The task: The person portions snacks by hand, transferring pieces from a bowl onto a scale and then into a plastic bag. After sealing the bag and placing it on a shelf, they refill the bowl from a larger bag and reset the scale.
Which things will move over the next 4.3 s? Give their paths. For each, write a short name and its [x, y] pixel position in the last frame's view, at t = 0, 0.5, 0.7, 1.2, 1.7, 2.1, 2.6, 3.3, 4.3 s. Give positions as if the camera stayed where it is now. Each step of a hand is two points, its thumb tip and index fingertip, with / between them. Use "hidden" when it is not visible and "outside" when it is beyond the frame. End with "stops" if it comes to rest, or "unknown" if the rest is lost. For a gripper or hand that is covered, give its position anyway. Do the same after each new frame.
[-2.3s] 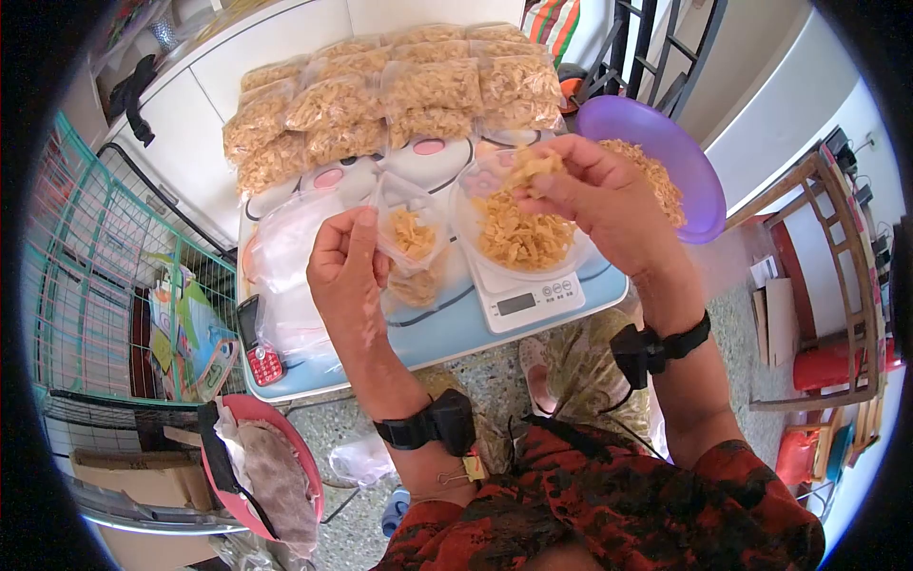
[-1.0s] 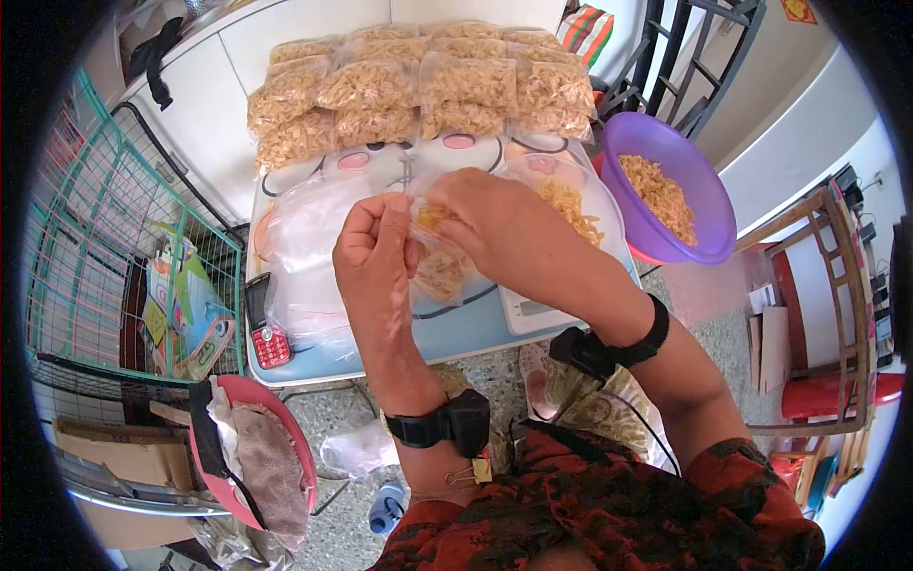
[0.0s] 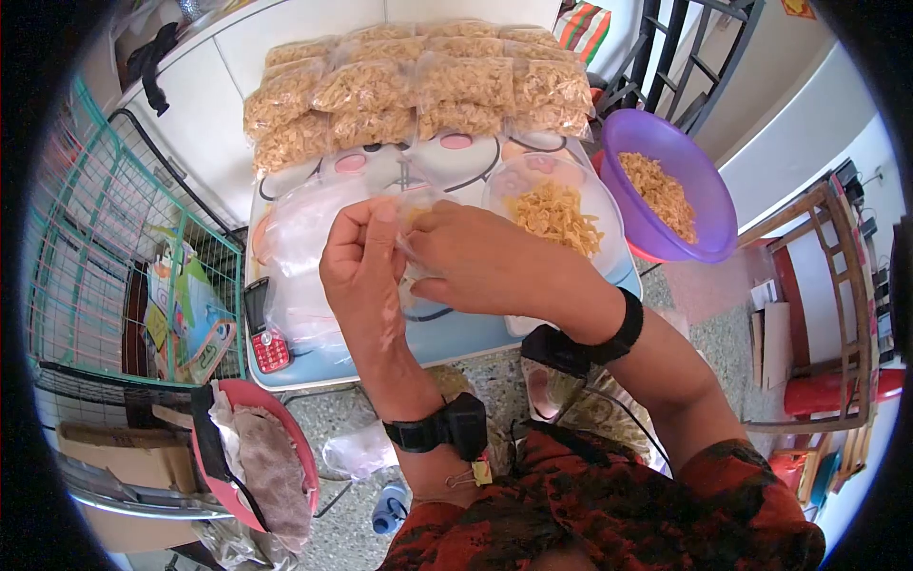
clear zip bag of snacks: [418, 257] [413, 243] [423, 244] [439, 236] [434, 239] stops
handful of yellow snack strips: hidden hidden hidden hidden hidden hidden hidden [552, 214] [564, 178]
left hand: [380, 203]/[388, 206] [346, 207]/[357, 207] [372, 201]/[380, 197] [398, 194]/[405, 191] [389, 198]/[398, 193] [386, 198]/[395, 194] stops
right hand: [432, 279]/[428, 257] [580, 195]/[572, 173] [574, 216]/[572, 183] [579, 198]/[581, 182] [569, 213]/[572, 191] [566, 243]/[561, 190] [557, 238]/[535, 204] [550, 231]/[552, 204] [580, 171]/[580, 172]

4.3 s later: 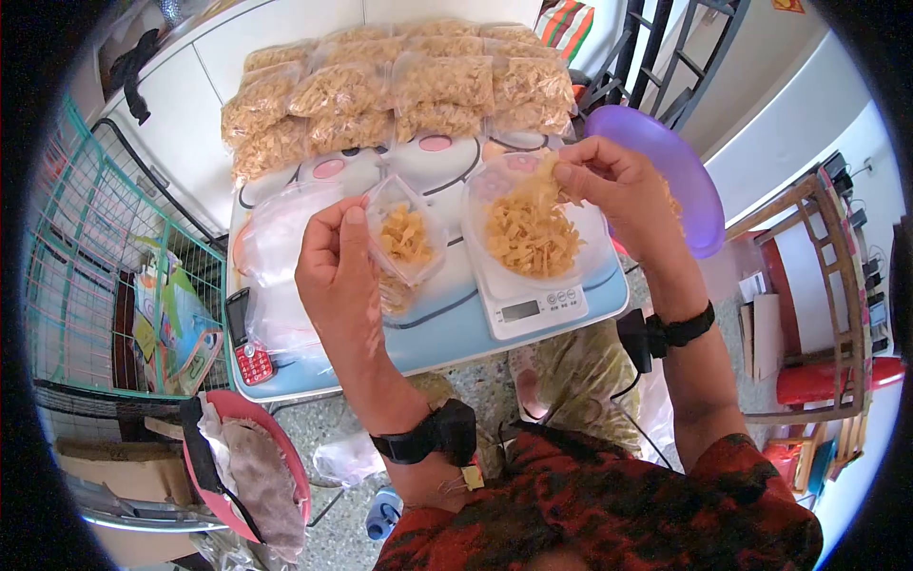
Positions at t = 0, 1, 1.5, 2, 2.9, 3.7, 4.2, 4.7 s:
clear zip bag of snacks: [404, 247] [396, 264] [386, 280] [384, 269] [384, 267] [387, 262] [394, 263] [406, 260]
handful of yellow snack strips: [544, 180] [392, 236] hidden hidden hidden hidden hidden hidden
left hand: [352, 208]/[363, 204] [348, 209]/[360, 207] [329, 217]/[340, 215] [320, 219]/[332, 217] [329, 216]/[341, 213] [331, 216]/[335, 224] [341, 209]/[348, 229] [353, 204]/[359, 228]
right hand: [561, 172]/[561, 173] [411, 230]/[413, 224] [379, 269]/[381, 259] [384, 241]/[377, 216] [396, 207]/[377, 187] [437, 207]/[433, 188] [471, 245]/[461, 229] [563, 256]/[558, 223]

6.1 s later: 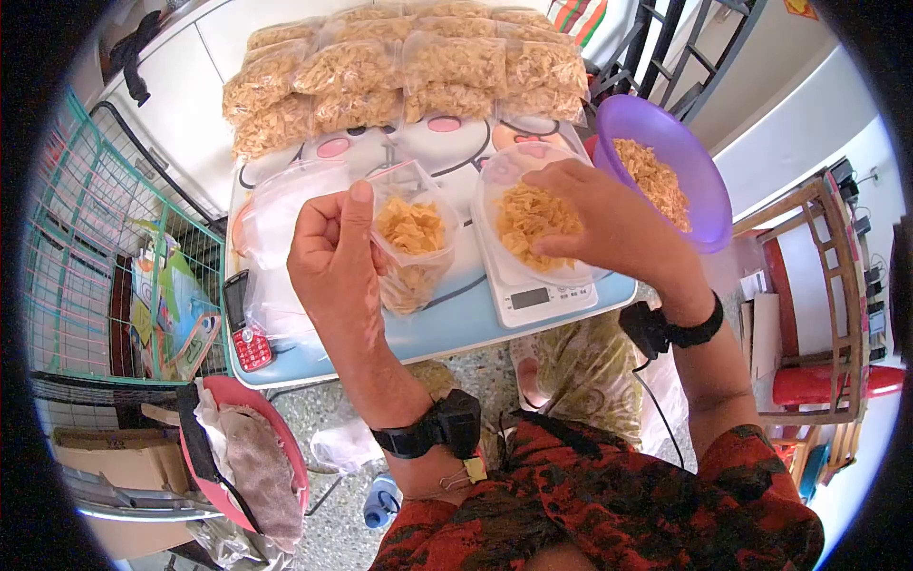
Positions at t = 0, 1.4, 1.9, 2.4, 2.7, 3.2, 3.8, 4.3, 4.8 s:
clear zip bag of snacks: [412, 241] [413, 242] [415, 244] [406, 256] [402, 261] [402, 261] [398, 251] [415, 247] [377, 213]
handful of yellow snack strips: [551, 214] [570, 170] [411, 192] [404, 224] [385, 223] hidden hidden hidden hidden
left hand: [359, 182]/[361, 206] [357, 183]/[362, 207] [358, 186]/[368, 205] [358, 192]/[367, 204] [359, 189]/[367, 204] [354, 191]/[360, 201] [341, 191]/[349, 204] [360, 184]/[372, 190] [332, 207]/[335, 239]
right hand: [549, 237]/[538, 184] [589, 156]/[573, 142] [431, 186]/[416, 161] [418, 232]/[402, 205] [406, 246]/[405, 233] [403, 234]/[404, 225] [482, 187]/[456, 168] [404, 198]/[409, 181] [391, 150]/[400, 155]

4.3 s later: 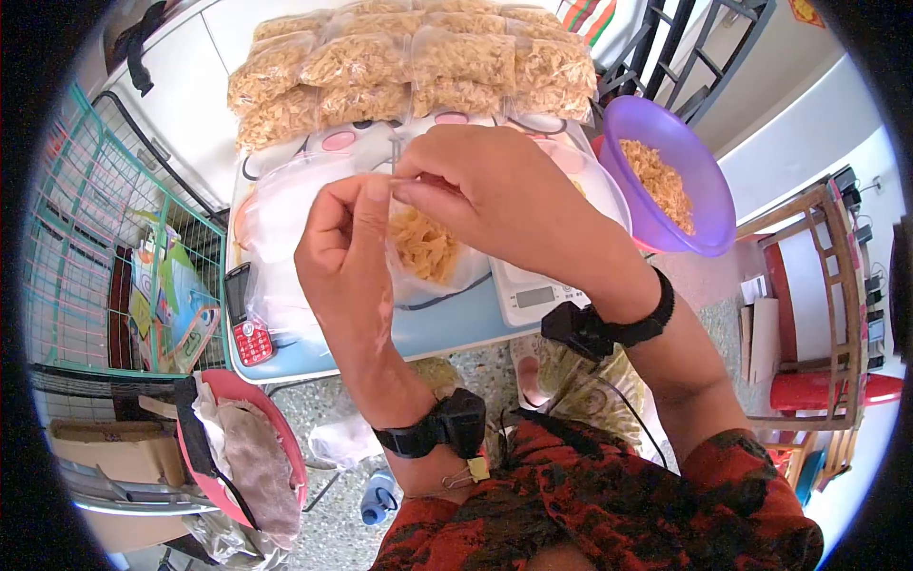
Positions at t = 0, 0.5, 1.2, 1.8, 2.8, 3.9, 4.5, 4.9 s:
clear zip bag of snacks: [425, 243] [386, 207] [398, 230] [416, 232] [428, 227] [448, 221] stops
left hand: [370, 177]/[382, 183] [340, 199]/[342, 233] [347, 197]/[354, 191] [373, 206]/[369, 181] [367, 187]/[371, 192] [399, 180]/[402, 185] stops
right hand: [415, 192]/[421, 176] [403, 143]/[411, 148] [464, 190]/[473, 165] [484, 179]/[463, 157] [580, 222]/[566, 171] [584, 149]/[568, 140] [571, 160]/[566, 152] [574, 163]/[574, 154]

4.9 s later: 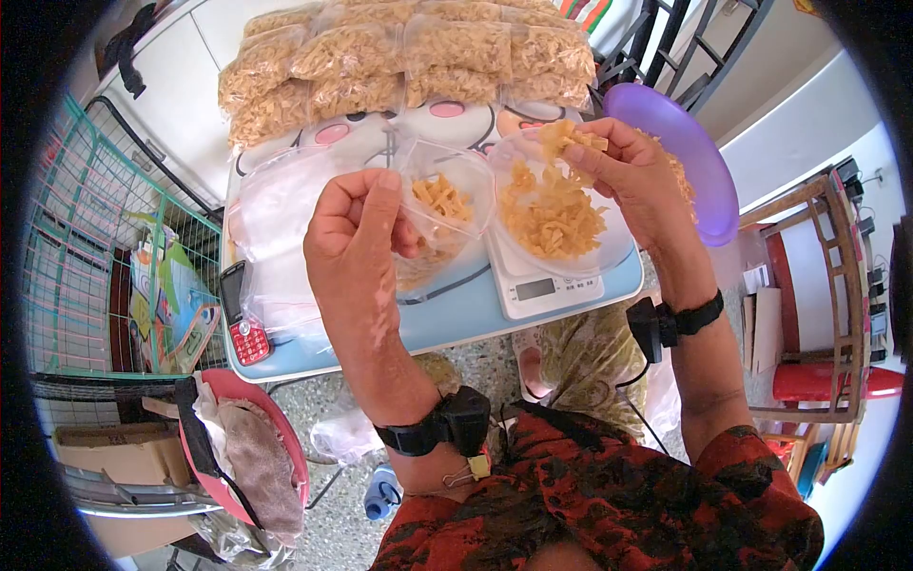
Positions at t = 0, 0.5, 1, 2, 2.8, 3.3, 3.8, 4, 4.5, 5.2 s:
clear zip bag of snacks: [439, 214] [442, 214] [444, 213] [417, 226] [405, 221] [424, 211] [420, 212] [419, 212] [413, 215] [429, 209]
handful of yellow snack strips: [569, 148] [574, 160] [584, 133] [424, 192] hidden hidden hidden hidden hidden hidden
handful of yellow snack strips: hidden hidden hidden hidden hidden hidden hidden hidden [542, 205] [575, 162]
right hand: [574, 150]/[573, 142] [574, 160]/[577, 154] [598, 124]/[592, 118] [444, 204]/[439, 176] [518, 158]/[506, 137] [577, 242]/[563, 195] [576, 181]/[575, 168] [558, 219]/[551, 182] [555, 215]/[544, 189] [587, 160]/[575, 143]

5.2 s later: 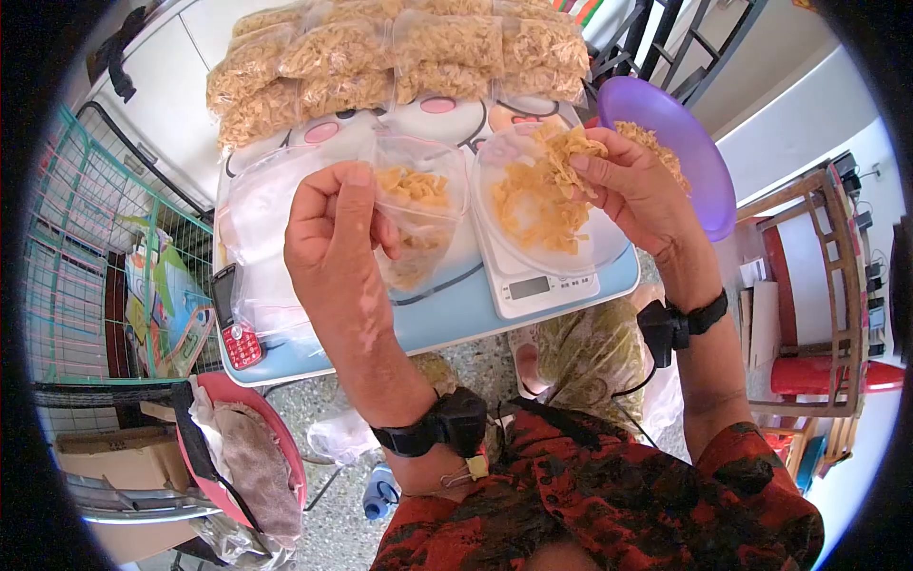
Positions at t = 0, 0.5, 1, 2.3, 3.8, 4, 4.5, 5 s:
clear zip bag of snacks: [417, 208] [420, 209] [414, 221] [392, 232] [382, 224] [384, 224] [403, 214] [396, 217]
handful of yellow snack strips: [568, 157] [575, 143] [413, 144] [391, 191] hidden hidden hidden hidden
left hand: [357, 169]/[364, 174] [362, 167]/[367, 174] [357, 171]/[365, 177] [341, 181]/[347, 185] [317, 183]/[324, 189] [320, 182]/[326, 188] [338, 173]/[345, 180] [332, 178]/[339, 183]
right hand: [581, 155]/[568, 138] [590, 142]/[573, 123] [434, 164]/[428, 141] [400, 201]/[390, 178] [479, 142]/[448, 126] [584, 191]/[572, 159] [565, 220]/[556, 195] [545, 201]/[539, 151]

